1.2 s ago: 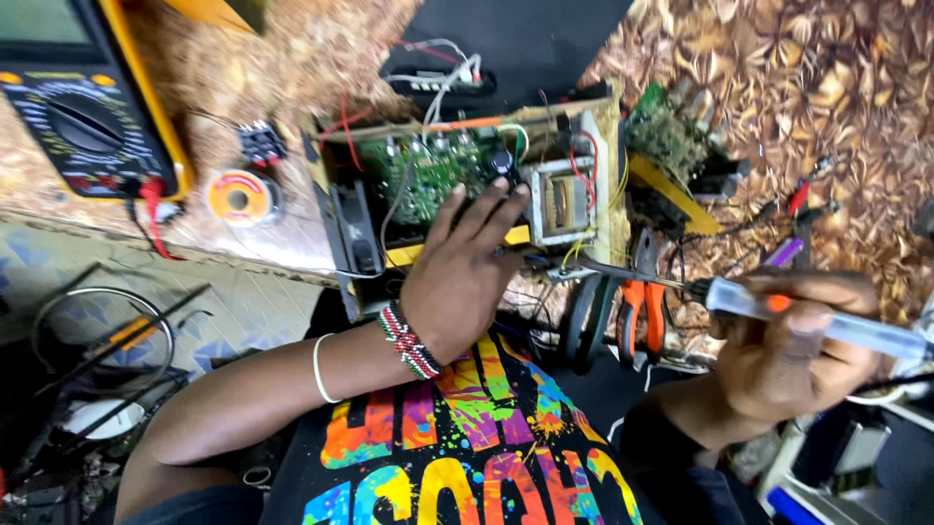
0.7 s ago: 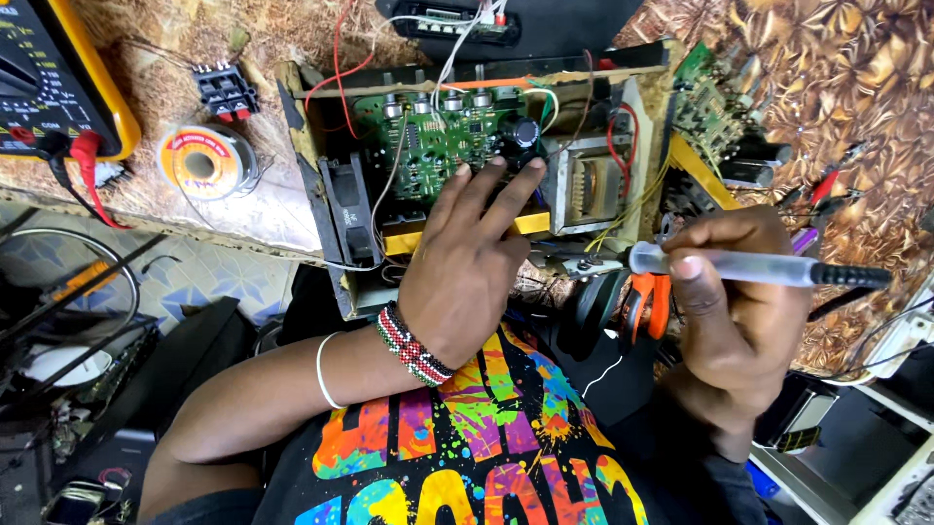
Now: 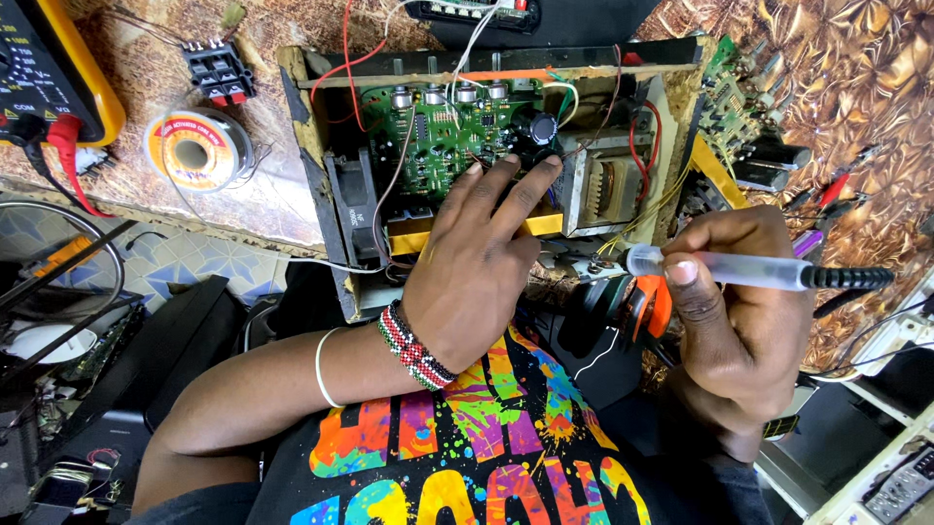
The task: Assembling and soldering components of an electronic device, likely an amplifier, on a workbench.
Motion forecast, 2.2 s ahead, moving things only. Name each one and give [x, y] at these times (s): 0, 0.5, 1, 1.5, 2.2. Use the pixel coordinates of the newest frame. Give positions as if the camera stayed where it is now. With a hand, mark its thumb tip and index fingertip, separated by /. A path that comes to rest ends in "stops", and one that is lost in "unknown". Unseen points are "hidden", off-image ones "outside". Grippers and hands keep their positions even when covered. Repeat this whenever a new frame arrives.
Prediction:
soldering iron with translucent handle: [715, 267] [722, 258] [915, 344] [803, 316] [731, 278]
left hand: [529, 236]/[510, 263] [532, 236]/[511, 260] [537, 252]/[516, 272] [531, 261]/[526, 274] [532, 250]/[512, 267]
right hand: [682, 257]/[679, 248] [681, 234]/[686, 240] outside/[929, 307] [786, 286]/[786, 281] [697, 249]/[705, 248]

